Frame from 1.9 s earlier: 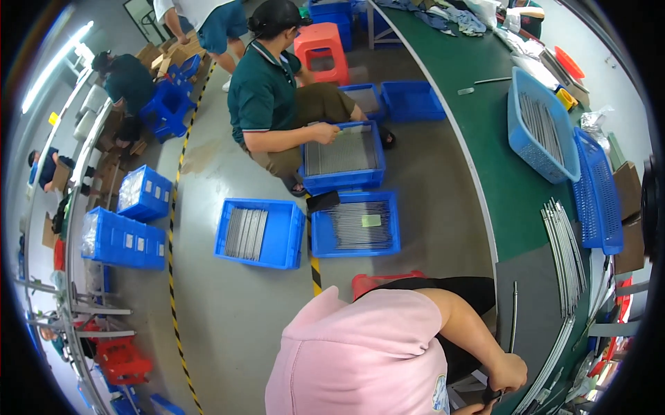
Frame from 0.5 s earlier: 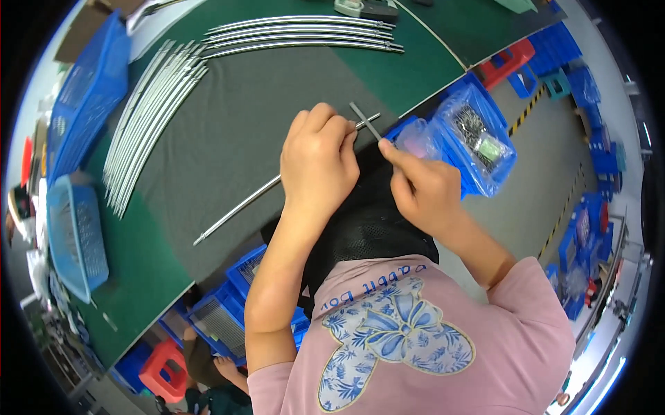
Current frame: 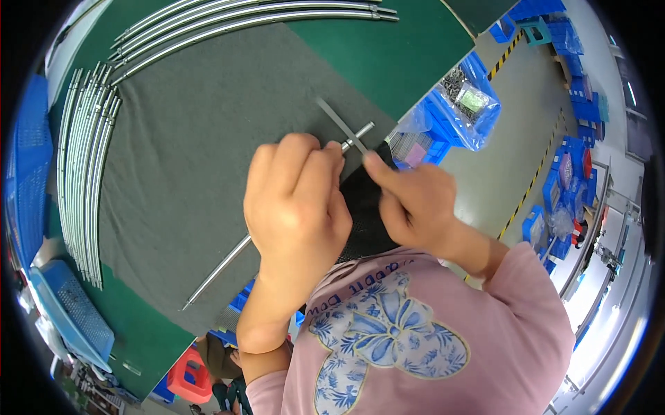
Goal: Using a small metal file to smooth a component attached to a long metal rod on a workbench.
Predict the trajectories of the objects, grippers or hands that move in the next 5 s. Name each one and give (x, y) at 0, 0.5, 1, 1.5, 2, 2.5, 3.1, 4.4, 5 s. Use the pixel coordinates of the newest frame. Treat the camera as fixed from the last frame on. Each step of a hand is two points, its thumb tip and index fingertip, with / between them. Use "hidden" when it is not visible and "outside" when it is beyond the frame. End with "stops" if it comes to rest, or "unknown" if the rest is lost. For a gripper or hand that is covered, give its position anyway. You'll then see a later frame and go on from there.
small flat metal file: (342, 126) (333, 119) (318, 106) (351, 143) (340, 136) (314, 103) (383, 154) (321, 99) (404, 42)
long steel rod: (272, 214) (272, 216) (270, 210) (271, 210) (267, 209) (269, 208) (265, 210) (265, 201) (291, 167)
left hand: (330, 165)/(334, 154) (323, 169)/(328, 157) (322, 161)/(328, 156) (324, 159)/(328, 157) (321, 162)/(325, 160) (322, 162)/(324, 159) (316, 165)/(319, 162) (320, 157)/(324, 153) (384, 147)/(369, 146)
right hand: (394, 186)/(364, 159) (371, 187)/(352, 157) (375, 180)/(351, 144) (398, 192)/(370, 164) (372, 185)/(352, 161) (376, 182)/(352, 151) (396, 191)/(387, 163) (367, 104)/(385, 98) (411, 75)/(419, 94)

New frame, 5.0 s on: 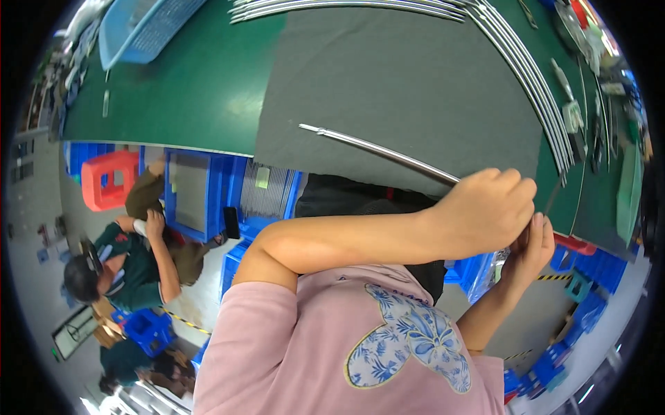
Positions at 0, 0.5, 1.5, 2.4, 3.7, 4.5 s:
small flat metal file: (552, 197) (557, 204) (589, 171) hidden (566, 167) (567, 169)
long steel rod: (431, 171) (453, 173) (530, 99) hidden (530, 101) (530, 101)
long steel rod: hidden hidden hidden hidden (330, 15) (338, 47)
long steel rod: hidden hidden hidden hidden outside (342, 27)
dark grey cloth: (400, 93) (400, 93) (400, 93) (422, 63) (404, 104) (413, 104)
left hand: (508, 223)/(506, 214) (520, 223)/(514, 217) (554, 154)/(556, 154) outside (284, 8)/outside outside
right hand: (538, 212)/(530, 224) (544, 215)/(533, 216) (575, 181)/(564, 178) (565, 153)/(570, 156) (558, 165)/(556, 165) (558, 167)/(556, 166)

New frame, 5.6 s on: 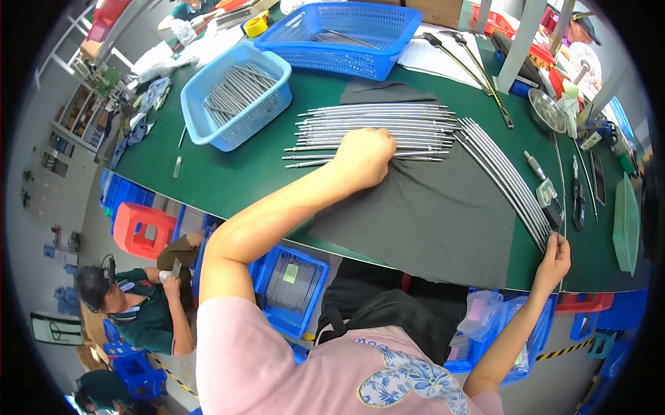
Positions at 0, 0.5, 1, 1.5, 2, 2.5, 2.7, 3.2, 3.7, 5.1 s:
small flat metal file: (559, 223) (511, 283) (501, 285) (500, 270) (498, 254) (496, 238) (499, 243) (506, 255) (478, 280) (484, 267)
long steel rod: (364, 161) (356, 223) (421, 262) (354, 228) (399, 224) (401, 219) (380, 227) (438, 262) stops
left hand: (380, 158)/(378, 153) (355, 226)/(359, 219) (416, 269)/(438, 259) (335, 218)/(333, 203) (323, 203)/(318, 202) (316, 213)/(305, 200) (360, 218)/(363, 199) (467, 275)/(482, 272) (464, 273)/(478, 270) (472, 279)/(485, 273)
right hand: (553, 237)/(551, 233) (494, 291)/(514, 281) (500, 312)/(500, 305) (467, 272)/(477, 268) (470, 266)/(477, 264) (480, 266)/(481, 266) (480, 265)/(481, 267) (500, 289)/(497, 288) (473, 309)/(474, 304) (462, 324)/(482, 291)

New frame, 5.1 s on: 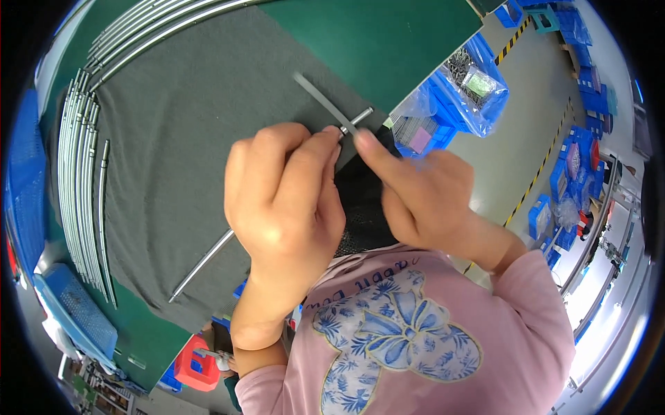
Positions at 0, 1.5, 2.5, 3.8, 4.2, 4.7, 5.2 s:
small flat metal file: (326, 104) (316, 90) (351, 126) (302, 84) (435, 68) (423, 75) (385, 60)
left hand: (322, 152)/(325, 136) (314, 168)/(323, 132) (320, 163)/(325, 130) (315, 166)/(322, 129) (313, 150)/(318, 134) stops
right hand: (385, 187)/(359, 143) (375, 176)/(349, 136) (409, 206)/(378, 156) (375, 166)/(345, 130) (411, 141)/(402, 108) (365, 129)/(375, 132) (372, 115)/(398, 116)

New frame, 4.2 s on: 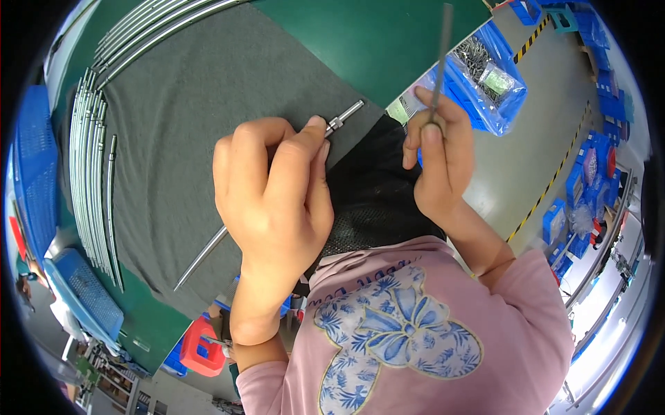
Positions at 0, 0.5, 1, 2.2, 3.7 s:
small flat metal file: (442, 62) (426, 69) (387, 54) (327, 100) (357, 103)
left hand: (312, 145)/(316, 130) (309, 143)/(310, 131) (312, 143)/(318, 133) (310, 145)/(322, 121) (323, 161)/(330, 127)
right hand: (415, 137)/(407, 103) (365, 124)/(377, 127) (374, 111)/(401, 112) (369, 177)/(353, 143) (390, 166)/(367, 136)

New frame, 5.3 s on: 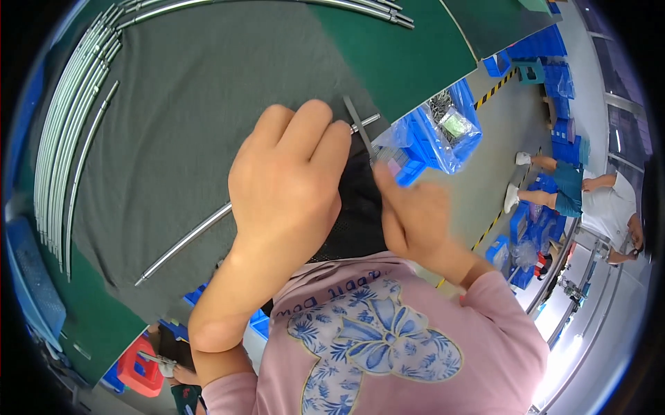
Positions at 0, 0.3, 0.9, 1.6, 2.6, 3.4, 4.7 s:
small flat metal file: (359, 127) (336, 110) (391, 107) (411, 113) (370, 74) (365, 137) (345, 135)
dark grey cloth: (203, 124) (203, 124) (195, 114) (202, 111) (211, 112) stops
left hand: (325, 164)/(332, 145) (310, 160)/(331, 131) (311, 144)/(319, 137) (313, 145)/(320, 138) (310, 149)/(314, 137) (311, 147)/(319, 133) (322, 143)/(334, 132)
right hand: (383, 188)/(366, 146) (370, 188)/(357, 147) (360, 143)/(358, 141) (360, 141)/(378, 151) (359, 124)/(358, 116) (373, 155)/(379, 133) (366, 197)/(359, 159)

